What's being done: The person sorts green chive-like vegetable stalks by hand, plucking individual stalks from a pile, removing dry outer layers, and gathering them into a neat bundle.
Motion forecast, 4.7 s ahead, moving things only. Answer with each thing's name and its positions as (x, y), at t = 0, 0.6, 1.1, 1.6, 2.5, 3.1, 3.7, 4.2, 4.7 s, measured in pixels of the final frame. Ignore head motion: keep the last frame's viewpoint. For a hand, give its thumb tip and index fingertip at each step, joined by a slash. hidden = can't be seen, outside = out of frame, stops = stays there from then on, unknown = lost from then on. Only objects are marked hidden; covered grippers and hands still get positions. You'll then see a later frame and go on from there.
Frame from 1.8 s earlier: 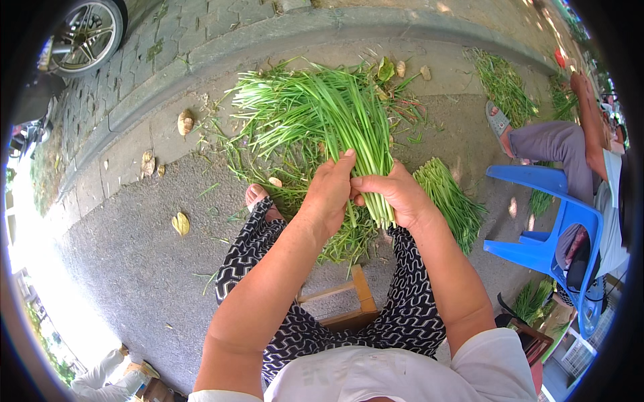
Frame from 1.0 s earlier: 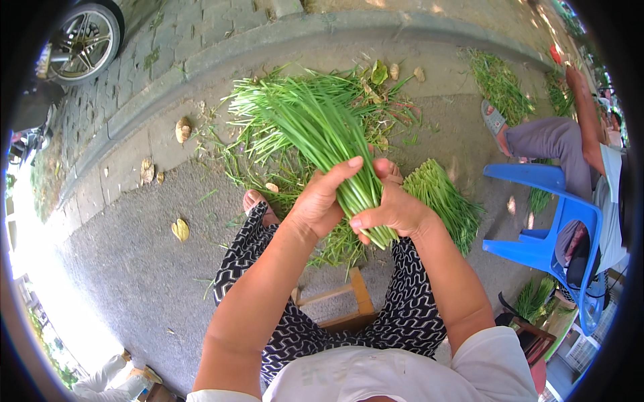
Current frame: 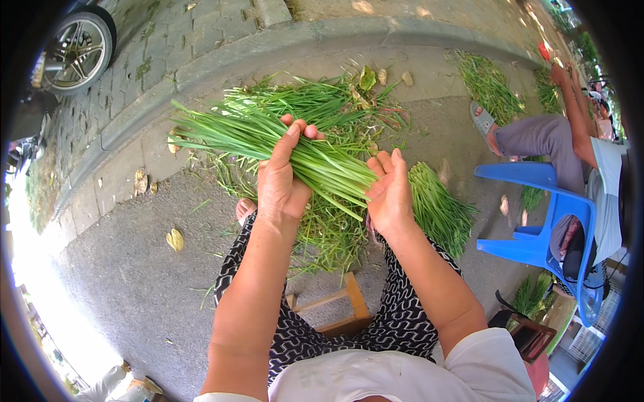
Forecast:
thick bundle of cleaned chives: (287, 151) (314, 142) (306, 157) (348, 164) (434, 203) (432, 205) (417, 220) (487, 283) (429, 227)
left hand: (296, 127)/(291, 118) (363, 165)/(359, 155) (324, 144)/(326, 136) (310, 130)/(321, 126) (430, 173)/(430, 172) (433, 189)/(430, 194) (403, 186)/(405, 184) (289, 130)/(286, 137) (294, 143)/(286, 142)
right hand: (395, 151)/(374, 154) (345, 221)/(350, 161) (356, 235)/(355, 230) (420, 221)/(421, 212) (444, 252)/(445, 251) (439, 255)/(441, 253) (425, 268)/(425, 264) (477, 269)/(475, 269) (432, 214)/(426, 212)

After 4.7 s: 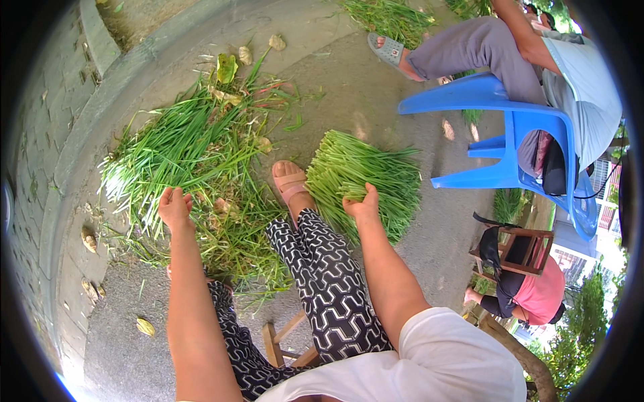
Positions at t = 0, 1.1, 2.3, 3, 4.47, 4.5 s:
handful of untrimmed chives: hidden hidden (169, 150) (180, 165) (177, 233) (173, 227)
left hand: (178, 187)/(172, 187) (176, 207)/(156, 193) (190, 191)/(179, 194) (190, 207)/(189, 196) (193, 306)/(230, 273) (194, 310)/(233, 271)
right hand: (367, 181)/(359, 181) (367, 207)/(369, 209) (321, 200)/(317, 194) (314, 202)/(311, 195) (171, 283)/(173, 269) (171, 287)/(175, 269)

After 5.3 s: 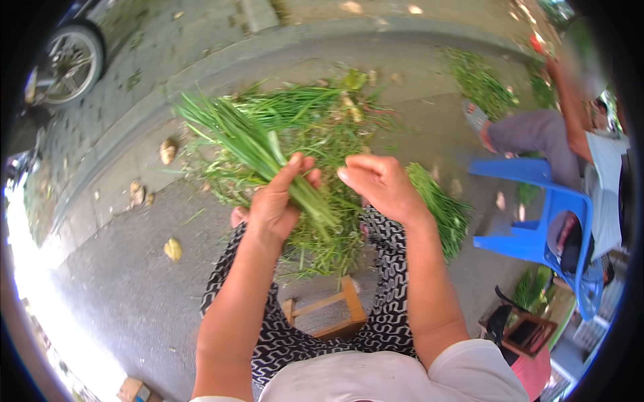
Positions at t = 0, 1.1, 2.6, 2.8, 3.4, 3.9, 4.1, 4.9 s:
handful of untrimmed chives: (270, 164) (274, 160) (284, 164) (284, 168) (281, 166) (290, 167) (289, 167) (268, 165)
small bunch of peeled chives: hidden hidden (326, 176) (331, 170) (357, 144) (332, 157) (339, 159) (396, 132)
left hand: (296, 157)/(301, 159) (300, 160)/(310, 160) (308, 165)/(313, 164) (307, 163)/(310, 166) (298, 155)/(309, 160) (309, 163)/(314, 165) (314, 166)/(318, 166) (289, 161)/(287, 157)
right hand: (343, 174)/(346, 171) (316, 195)/(324, 204) (330, 184)/(335, 205) (338, 181)/(342, 201) (355, 159)/(341, 158) (324, 193)/(330, 207) (335, 182)/(338, 202) (399, 138)/(385, 144)

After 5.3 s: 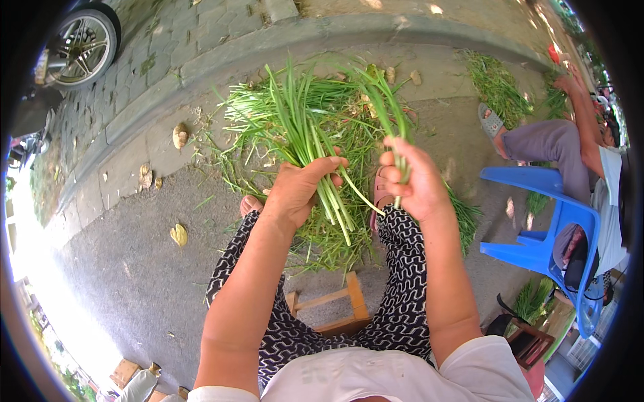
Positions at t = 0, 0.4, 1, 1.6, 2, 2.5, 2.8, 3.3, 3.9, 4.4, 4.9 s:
handful of untrimmed chives: (307, 151) (312, 151) (302, 147) (282, 149) (293, 150) (308, 154) (306, 152) (275, 140) (325, 147) (314, 144) (319, 141)
small bunch of peeled chives: (394, 131) (355, 153) (385, 137) (389, 138) (378, 144) (409, 125) (428, 118) (445, 122) (374, 131) (408, 118) (380, 108)
left hand: (337, 158)/(337, 154) (340, 159)/(342, 155) (332, 149)/(334, 146) (302, 133)/(307, 134) (316, 139)/(324, 136) (333, 161)/(330, 152) (328, 161)/(324, 152) (293, 147)/(295, 147) (341, 164)/(344, 172) (326, 154)/(330, 161) (343, 172)/(338, 174)
right hand: (397, 140)/(390, 145) (351, 178)/(353, 194) (370, 163)/(366, 169) (375, 173)/(367, 173) (371, 181)/(366, 181) (394, 155)/(389, 156) (408, 142)/(404, 143) (418, 133)/(418, 131) (356, 150)/(353, 167) (382, 138)/(381, 154) (366, 150)/(374, 168)

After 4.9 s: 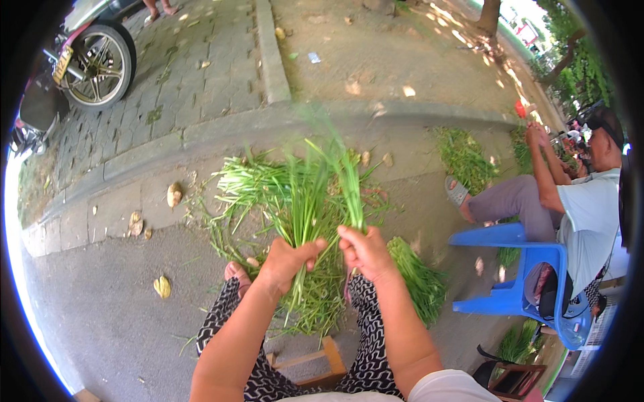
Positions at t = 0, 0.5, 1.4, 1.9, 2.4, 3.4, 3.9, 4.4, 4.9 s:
handful of untrimmed chives: (304, 221) (305, 224) (321, 227) (310, 226) (306, 225) (305, 222) (307, 223) (312, 230) (303, 226)
small bunch of peeled chives: (352, 196) (335, 203) (358, 203) (371, 203) (386, 200) (354, 217) (348, 219) (342, 218) (367, 210)
left hand: (322, 246)/(318, 247) (325, 246)/(321, 248) (335, 247)/(337, 250) (322, 238)/(324, 244) (322, 233)/(324, 235) (325, 236)/(326, 233) (320, 233)/(322, 228) (332, 242)/(327, 236) (319, 234)/(318, 231)
right hand: (341, 229)/(346, 243) (327, 234)/(325, 244) (338, 228)/(343, 236) (354, 223)/(353, 231) (365, 213)/(364, 224) (336, 236)/(337, 240) (336, 247)/(335, 243) (331, 234)/(333, 241) (355, 218)/(352, 225)

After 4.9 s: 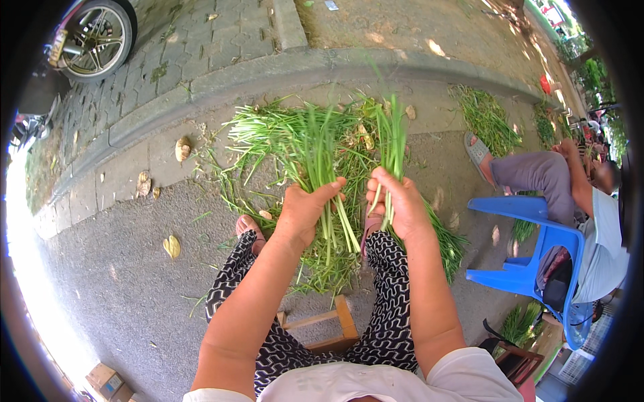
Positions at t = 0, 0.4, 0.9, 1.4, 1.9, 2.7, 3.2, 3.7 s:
handful of untrimmed chives: (320, 176) (318, 171) (319, 172) (320, 175) (325, 181) (352, 187) (323, 169) (319, 176)
small bunch of peeled chives: (392, 161) (368, 171) (372, 169) (365, 167) (408, 163) (413, 174) (368, 166) (370, 166)
left hand: (339, 185)/(337, 182) (334, 180)/(334, 176) (338, 182)/(338, 178) (341, 184)/(338, 180) (347, 190)/(346, 189) (376, 214)/(370, 206) (340, 177)/(347, 181) (337, 179)/(345, 180)
right hand: (380, 168)/(375, 176) (352, 196)/(352, 199) (358, 183)/(356, 193) (357, 193)/(355, 201) (401, 164)/(397, 165) (404, 164)/(392, 176) (351, 193)/(358, 200) (352, 198)/(348, 185)

